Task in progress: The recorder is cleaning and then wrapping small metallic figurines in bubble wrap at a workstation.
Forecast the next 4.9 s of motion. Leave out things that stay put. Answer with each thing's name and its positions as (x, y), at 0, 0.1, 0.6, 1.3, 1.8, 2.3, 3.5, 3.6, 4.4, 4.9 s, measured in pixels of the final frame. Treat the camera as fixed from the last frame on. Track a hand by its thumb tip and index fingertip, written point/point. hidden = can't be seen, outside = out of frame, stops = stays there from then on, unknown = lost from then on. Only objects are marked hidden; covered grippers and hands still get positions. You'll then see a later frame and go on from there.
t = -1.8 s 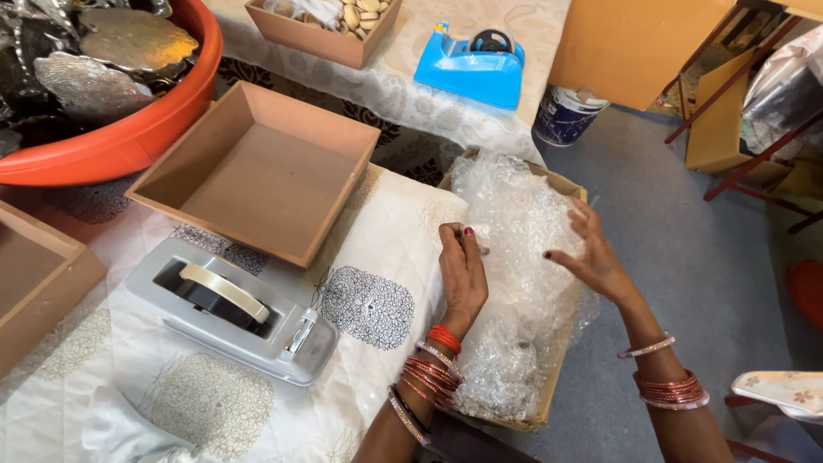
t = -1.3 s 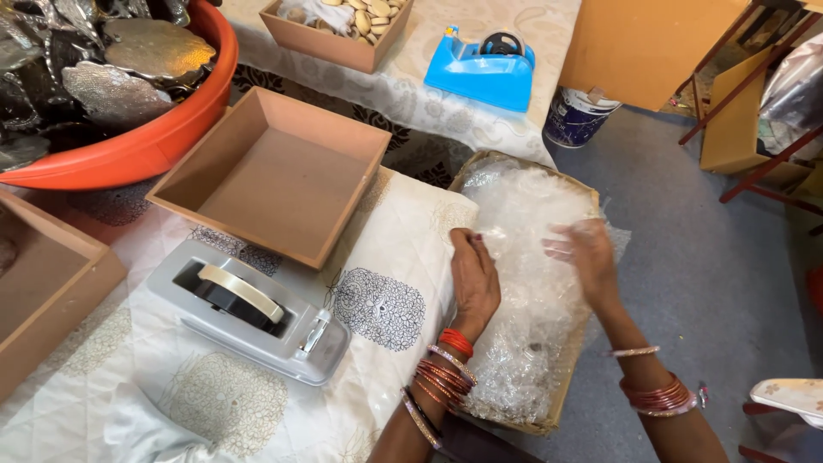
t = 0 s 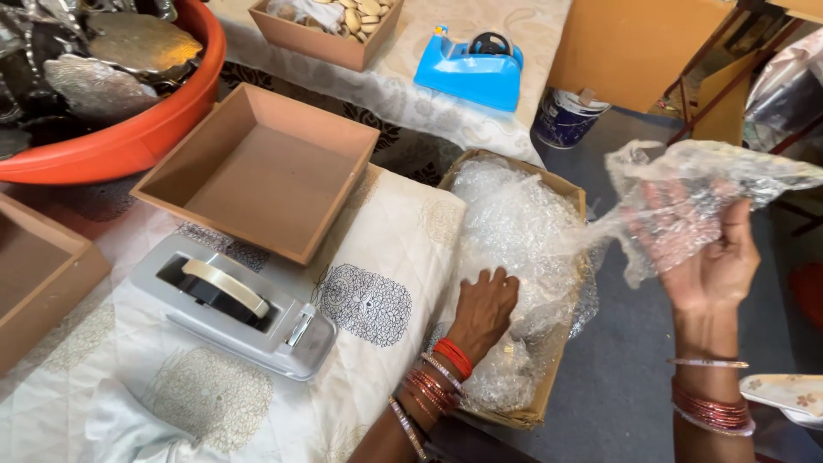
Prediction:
clear bubble wrap sheet: (682, 199) (675, 206) (517, 312) outside outside outside outside outside outside outside
left hand: (494, 301)/(499, 285) (500, 297)/(508, 277) (403, 329)/(380, 264) outside outside outside outside outside outside outside
right hand: (752, 202)/(710, 170) (738, 196)/(682, 161) (553, 192)/(453, 196) outside outside outside outside outside outside outside

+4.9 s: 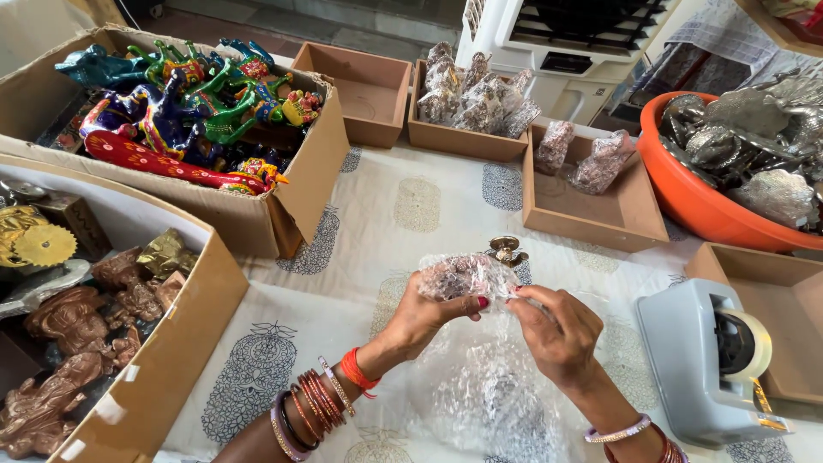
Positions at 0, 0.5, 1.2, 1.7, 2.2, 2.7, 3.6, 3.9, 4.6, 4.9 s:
clear bubble wrap sheet: (478, 360) (473, 361) (468, 367) (475, 369) (478, 369) (474, 375) stops
left hand: (484, 302)/(486, 285) (485, 309)/(484, 297) (486, 315)/(486, 289) (485, 321)/(477, 325) (486, 311)/(482, 292) (482, 307)/(484, 292) (495, 322)/(489, 299) (491, 316)/(488, 300) (490, 309)/(489, 300) (495, 312)/(495, 297)
right hand: (513, 303)/(511, 300) (508, 311)/(505, 303) (499, 309)/(494, 294) (501, 306)/(500, 297) (506, 309)/(501, 301) (500, 321)/(499, 298) (519, 302)/(513, 304) (512, 313)/(506, 310) (504, 322)/(508, 301) (512, 320)/(511, 300)

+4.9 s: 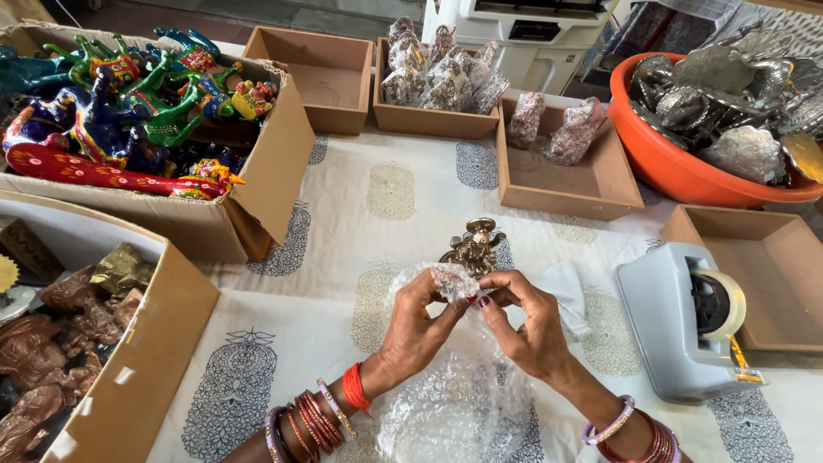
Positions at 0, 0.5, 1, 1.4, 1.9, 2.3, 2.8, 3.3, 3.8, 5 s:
clear bubble wrap sheet: (450, 369) (467, 371) (481, 383) (454, 368) (468, 372) (480, 399) (465, 384) (455, 367) (475, 340) (495, 346)
left hand: (467, 297)/(466, 282) (467, 301)/(474, 286) (440, 289)/(437, 289) (419, 275)/(413, 271) (435, 276)/(436, 273) (462, 291)/(471, 280) (443, 271)/(431, 234) (483, 299)/(491, 251) (488, 291)/(480, 259) (492, 248)/(492, 261)
right hand: (486, 303)/(483, 283) (502, 279)/(492, 281) (543, 282)/(534, 280) (765, 384)/(754, 375) outside outside/(763, 422) (542, 358)/(538, 334) (544, 301)/(523, 306) (558, 280)/(552, 263) (549, 245)/(537, 233)

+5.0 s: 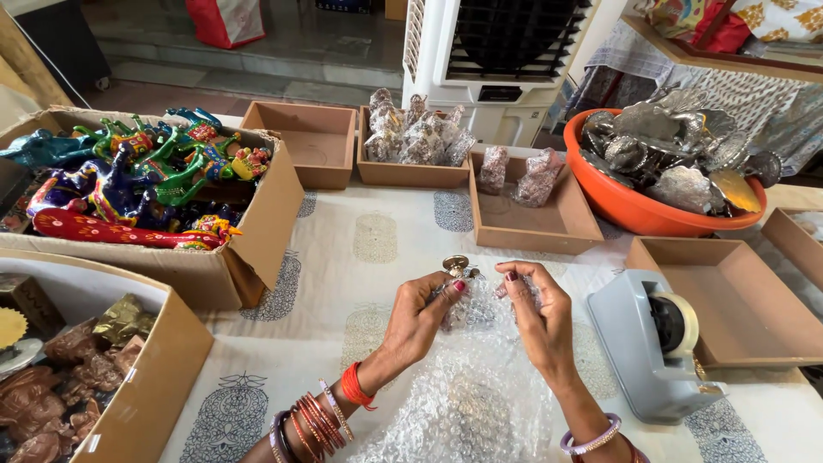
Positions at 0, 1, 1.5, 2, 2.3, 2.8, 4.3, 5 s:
clear bubble wrap sheet: (469, 379) (452, 383) (459, 385) (450, 389) (455, 388) (451, 384) (448, 368) (448, 368)
left hand: (460, 286)/(462, 299) (469, 308)/(477, 288) (464, 331)/(482, 324) (486, 354)/(489, 350) (496, 380)/(483, 366) (453, 290)/(483, 298) (466, 330)/(480, 323) (454, 314)/(467, 314)
right hand: (510, 280)/(499, 270) (488, 302)/(486, 293) (512, 295)/(507, 297) (500, 313)/(503, 298) (495, 324)/(507, 322) (495, 334)/(497, 330) (495, 330)/(496, 310) (484, 340)/(488, 327)

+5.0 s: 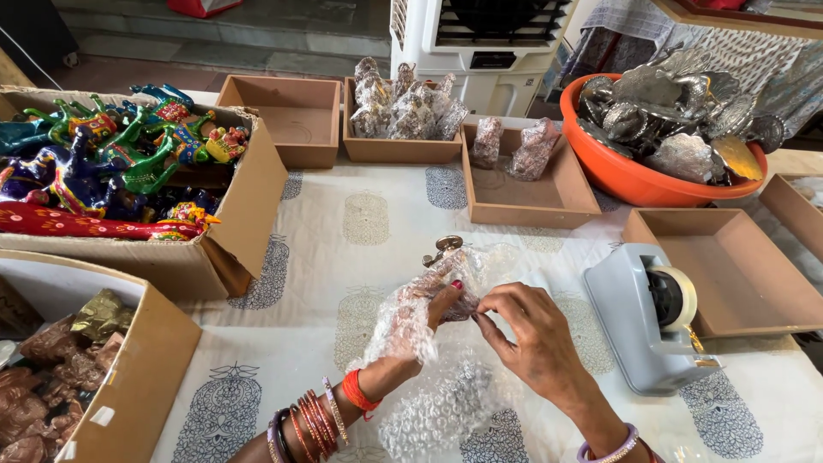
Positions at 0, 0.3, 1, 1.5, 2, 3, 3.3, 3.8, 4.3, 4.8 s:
left hand: (450, 294)/(462, 294) (444, 313)/(457, 292) (458, 288)/(466, 284) (451, 284)/(459, 279) (446, 287)/(462, 288) (467, 299)/(463, 292) (463, 299)/(473, 297) (459, 293)/(473, 290) (458, 301)/(474, 293) (464, 303)/(467, 303)

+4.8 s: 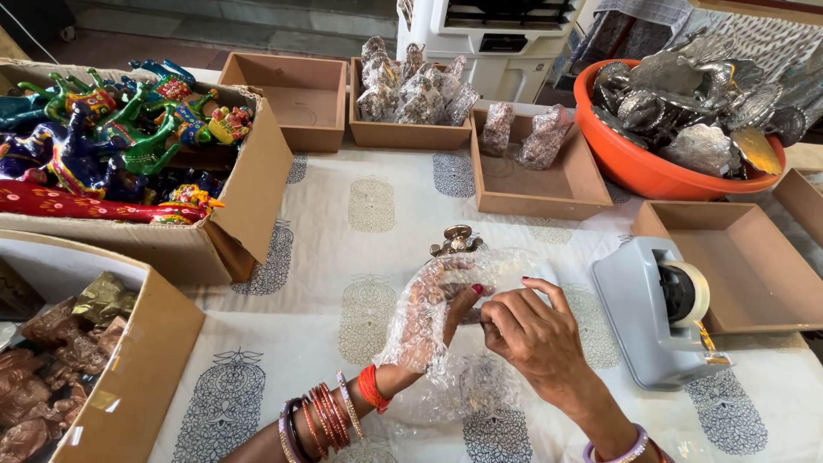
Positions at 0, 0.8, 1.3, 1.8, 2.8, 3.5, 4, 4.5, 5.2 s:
clear bubble wrap sheet: (457, 334) (456, 344) (459, 343) (459, 345) (460, 345) (450, 346) (447, 352) (460, 366) (439, 340)
left hand: (473, 295)/(476, 294) (479, 296)/(487, 292) (479, 304)/(486, 290) (483, 303)/(493, 293) (471, 305)/(481, 265) (447, 316)/(454, 319) (448, 321)/(453, 329) (461, 324)/(471, 320) (434, 260)/(456, 266)
right hand: (488, 321)/(491, 314) (493, 347)/(492, 332) (497, 337)/(500, 313) (491, 333)/(492, 320) (546, 378)/(556, 375) outside outside/(718, 450) (704, 425)/(710, 402) (528, 303)/(524, 272)

